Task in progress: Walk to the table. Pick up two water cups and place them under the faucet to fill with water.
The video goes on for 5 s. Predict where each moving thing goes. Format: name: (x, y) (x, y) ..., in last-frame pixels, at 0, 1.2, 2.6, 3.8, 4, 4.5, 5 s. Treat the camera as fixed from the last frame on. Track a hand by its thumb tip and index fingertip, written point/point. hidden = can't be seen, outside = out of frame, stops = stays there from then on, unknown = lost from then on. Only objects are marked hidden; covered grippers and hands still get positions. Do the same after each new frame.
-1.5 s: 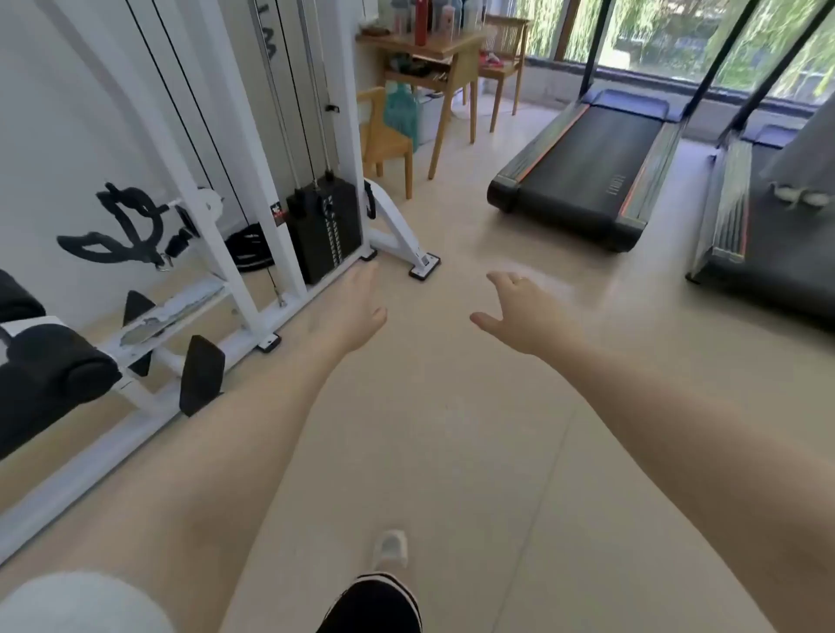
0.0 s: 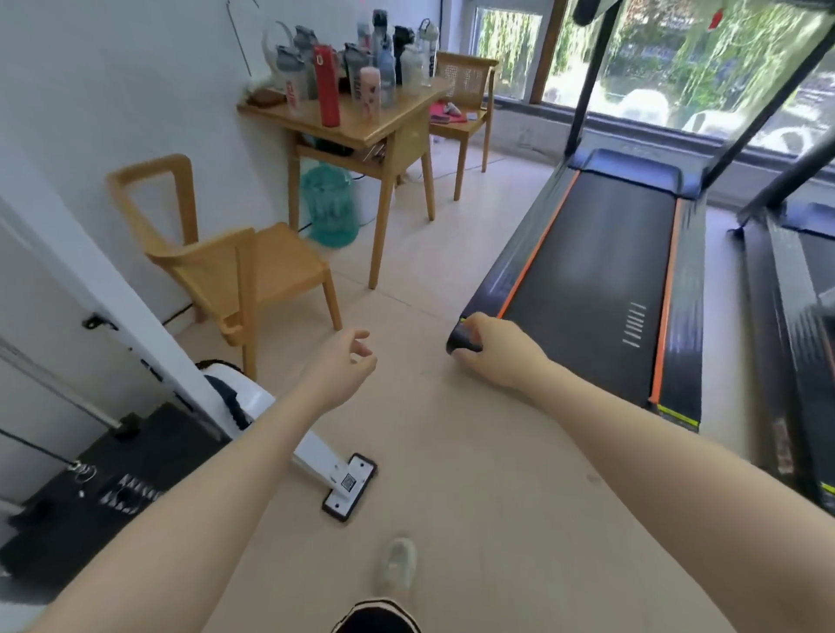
white-lidded frosted shaker cup: (411, 68) (411, 68) (411, 68) outside outside outside (293, 23)
clear SUP bottle with navy loop: (428, 52) (428, 52) (430, 47) outside outside (347, 25) (341, 42)
left hand: (375, 351)/(370, 328) (438, 86)/(434, 82) (420, 27)/(411, 23) outside outside outside (310, 16)/outside
right hand: (455, 349)/(465, 322) (465, 110)/(471, 112) (436, 36)/(420, 23) outside outside (344, 15)/(330, 2) (343, 42)/(324, 31)

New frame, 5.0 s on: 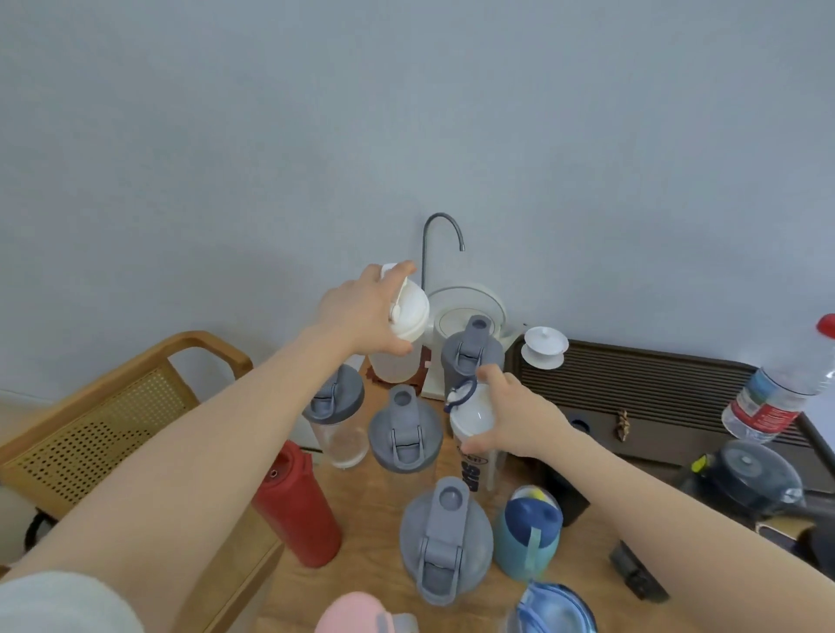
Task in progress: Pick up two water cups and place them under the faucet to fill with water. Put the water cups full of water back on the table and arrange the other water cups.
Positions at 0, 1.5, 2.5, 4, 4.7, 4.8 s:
white-lidded frosted shaker cup: (399, 326) (395, 375) (387, 386) (340, 435) (345, 529) (353, 526)
clear SUP bottle with navy loop: (475, 435) (490, 421) stops
clear shaker with grey lid: (337, 415) (337, 415) (336, 399) (341, 387) stops
red thermos: (296, 504) (296, 504) (296, 504) (288, 500) (296, 483) (304, 485)
left hand: (409, 347)/(410, 265) (396, 328)/(406, 330) (323, 421)/(339, 349) (274, 538)/(282, 442) (288, 500)/(287, 427) (292, 506)/(296, 430)
right hand: (458, 447)/(476, 375) (383, 411)/(403, 380) (353, 364)/(371, 343) (330, 497)/(320, 364) (339, 552)/(335, 485) (342, 553)/(344, 479)

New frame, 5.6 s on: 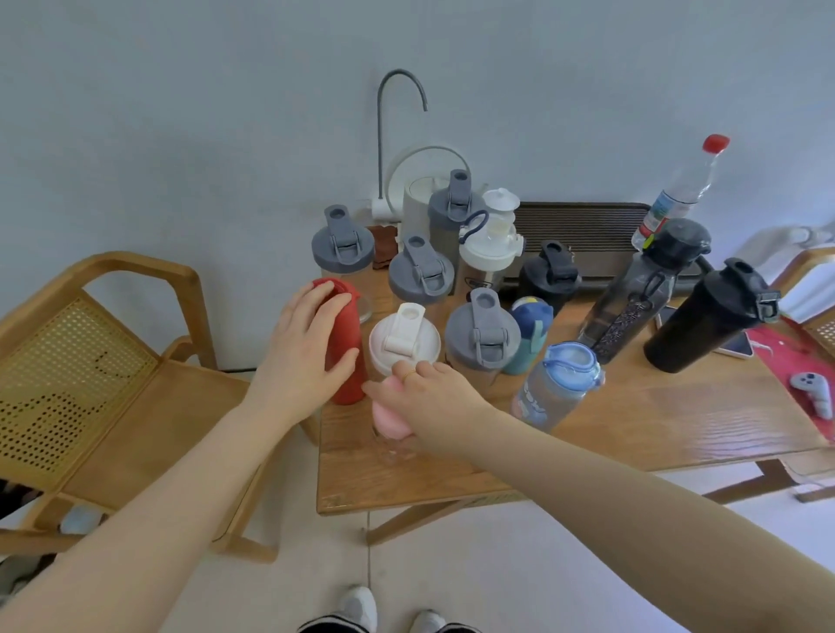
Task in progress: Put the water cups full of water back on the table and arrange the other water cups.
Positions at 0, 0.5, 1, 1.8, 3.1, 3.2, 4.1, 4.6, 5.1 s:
small pink-lidded bottle: (393, 418) (407, 403) stops
tall smoky transparent bottle: (642, 292) (642, 292) (639, 293) (677, 187) (337, 149) (340, 167) (345, 196) stops
tall black shaker bottle: (710, 316) (710, 316) (739, 311) (734, 278) (392, 110) (386, 122) (384, 227) (385, 254) (383, 262)
left hand: (352, 347)/(344, 290) (458, 291)/(462, 244) (693, 296)/(645, 235) (728, 174)/(693, 116) (343, 154)/(327, 118) (343, 178)/(333, 141) (362, 251)/(356, 206) (341, 284)/(355, 220) (335, 280)/(343, 221)
right hand: (395, 435)/(362, 374) (415, 394)/(427, 353) (767, 280)/(796, 251) (727, 266)/(748, 207) (373, 115)/(403, 53) (366, 124)/(396, 61) (370, 228)/(391, 173) (366, 253)/(388, 207) (373, 241)/(393, 224)

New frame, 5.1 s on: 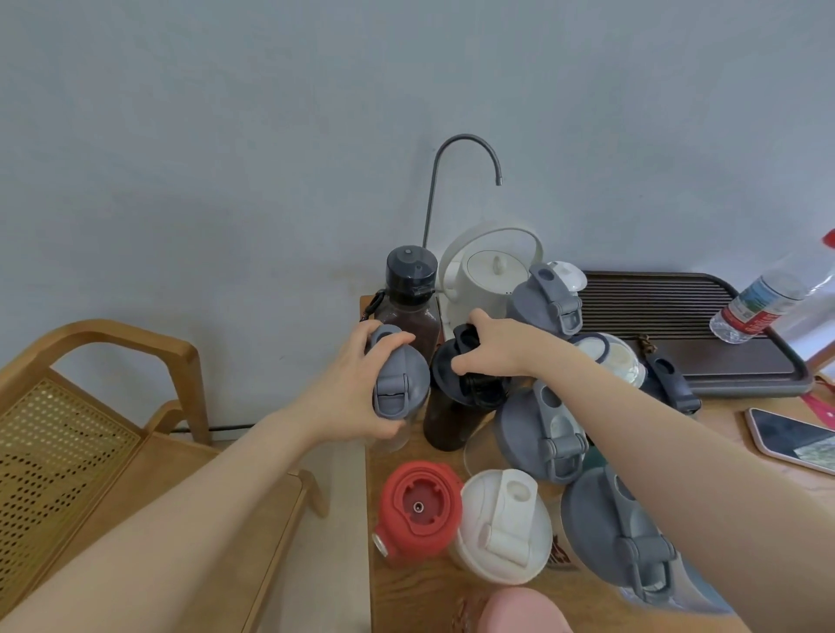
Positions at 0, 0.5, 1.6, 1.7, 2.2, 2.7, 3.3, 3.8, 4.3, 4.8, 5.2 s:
clear SUP bottle with navy loop: (609, 362) (586, 372) (632, 420) (632, 420) (632, 420) (632, 420) (632, 420) (630, 443) (630, 453) stops
frosted shaker with grey lid: (532, 435) (532, 435) (532, 435) (532, 435) (532, 435) (532, 435) (532, 435) (563, 441) stops
grey-lidded shaker with brown lettering: (616, 529) (616, 529) (616, 529) (616, 529) (637, 535) (685, 594) (655, 562) stops
solid grey shaker bottle: (544, 304) (544, 304) (544, 304) (544, 304) (544, 304) (544, 304) (544, 304) (544, 304) (544, 304) (530, 332) (529, 324)
red thermos: (417, 512) (417, 512) (417, 512) (417, 512) (417, 512) (417, 512) (417, 512) (417, 512) (417, 512) (431, 490) (505, 296)
tall black shaker bottle: (461, 389) (483, 388) stops
clear bottle with light blue lid: (685, 587) (685, 587) (685, 587) (685, 587) (749, 557) stops
teal kids bottle with navy lid: (623, 471) (623, 471) (623, 471) (623, 471) (623, 471) (634, 483) (676, 511) stops
left hand: (405, 424)/(412, 336) (421, 419)/(416, 323) (660, 506)/(650, 434) (681, 544)/(667, 445) (689, 596)/(678, 494) outside/(747, 593) (619, 470)/(593, 379) (589, 478)/(583, 391) (529, 497)/(506, 393) (475, 504)/(462, 392) (569, 248)/(533, 159)
right hand: (451, 364)/(468, 332) (567, 381)/(577, 329) (644, 437)/(661, 338) (721, 441)/(734, 392) (782, 595)/(744, 508) (676, 522)/(643, 457) (675, 451)/(661, 359) (663, 483)/(627, 387) (568, 409)/(539, 364) (530, 324)/(536, 285) (510, 310)/(541, 262)

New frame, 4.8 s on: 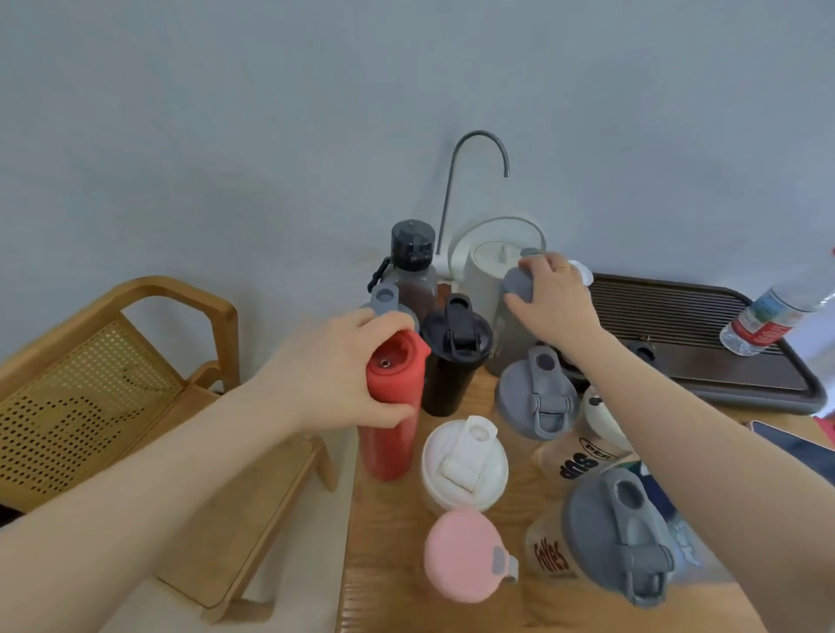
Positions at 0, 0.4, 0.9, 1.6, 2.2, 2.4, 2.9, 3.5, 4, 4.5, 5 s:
clear SUP bottle with navy loop: (590, 437) (590, 437) (590, 437) (590, 437) (590, 437) (590, 437) (590, 437) (590, 437) (590, 437) (590, 437) (592, 400)
frosted shaker with grey lid: (535, 398) (535, 398) (535, 398) (535, 398) (535, 398) (535, 398) (523, 405) (534, 375) (534, 375) (534, 375) (540, 383)
solid grey shaker bottle: (519, 311) (523, 309) (535, 323) (534, 323) (523, 310) (528, 307) (533, 300) (536, 284) (533, 299) (540, 291) (540, 291)
red thermos: (393, 402) (462, 229) (547, 172) (495, 302) (488, 282) (488, 282) (488, 282) (492, 284) (486, 291) (479, 284) (479, 284)
left hand: (421, 408)/(425, 324) (507, 201)/(482, 130) (591, 137)/(552, 78) (511, 292)/(495, 254) (489, 281)/(481, 266) (482, 327)/(473, 280) (481, 368)/(484, 304) (507, 277)/(507, 236) (500, 289)/(490, 253) (547, 346)/(558, 293) (543, 400)/(570, 330)
right hand: (510, 294)/(522, 264) (500, 287)/(536, 249) (526, 324)/(541, 264) (526, 307)/(540, 270) (514, 284)/(540, 283) (510, 275)/(562, 268) (526, 440)/(513, 355) (534, 280)/(550, 254) (533, 271)/(566, 266) (575, 319)/(581, 294) (594, 409)/(602, 349)

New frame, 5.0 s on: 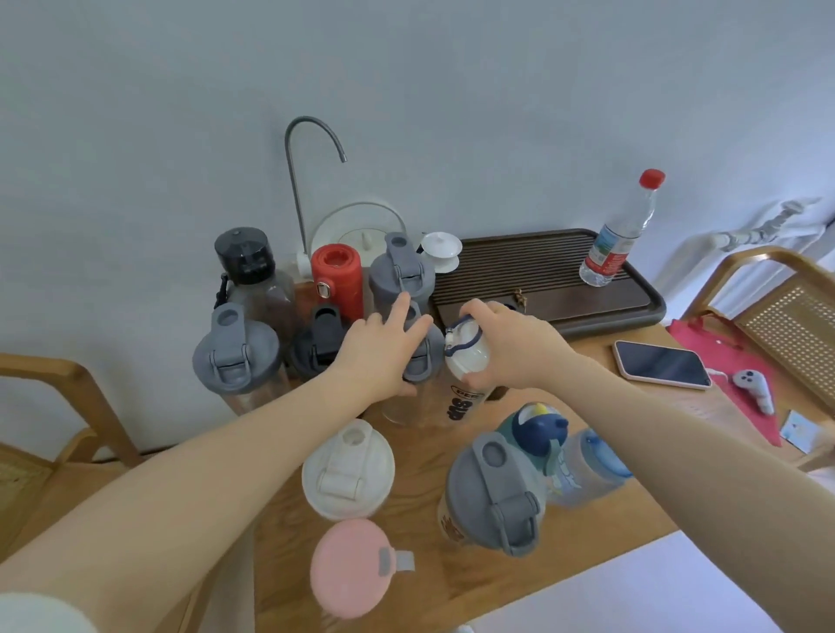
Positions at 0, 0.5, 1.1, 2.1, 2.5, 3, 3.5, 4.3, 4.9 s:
white-lidded frosted shaker cup: (348, 471) (348, 471) (348, 471) (363, 464) (296, 458) (303, 457) (286, 455) (269, 455) (269, 455)
clear SUP bottle with navy loop: (466, 368) (483, 342) (494, 342) (480, 340) stops
frosted shaker with grey lid: (414, 365) (402, 352) stops
grey-lidded shaker with brown lettering: (491, 496) (491, 496) (491, 496) (491, 496) (441, 487) (357, 437) (350, 424) stops
small pink-lidded bottle: (354, 568) (354, 568) (354, 568) (354, 568) (354, 568) (354, 568) (354, 568) (434, 458) (441, 428)
short black shaker bottle: (507, 338) (507, 338) (537, 357) (536, 355) stops
left hand: (419, 382)/(429, 306) (484, 365)/(477, 274) (509, 351)/(494, 284) (391, 506)/(366, 401) (320, 487)/(278, 408) (315, 491)/(283, 391) (305, 479)/(266, 385) (409, 513)/(413, 429) (435, 493)/(425, 404)
right hand: (461, 379)/(460, 318) (511, 307)/(516, 273) (530, 365)/(540, 299) (448, 509)/(424, 422) (427, 538)/(419, 420) (318, 442)/(350, 362) (314, 558)/(331, 490) (409, 464)/(422, 387) (526, 370)/(546, 298)

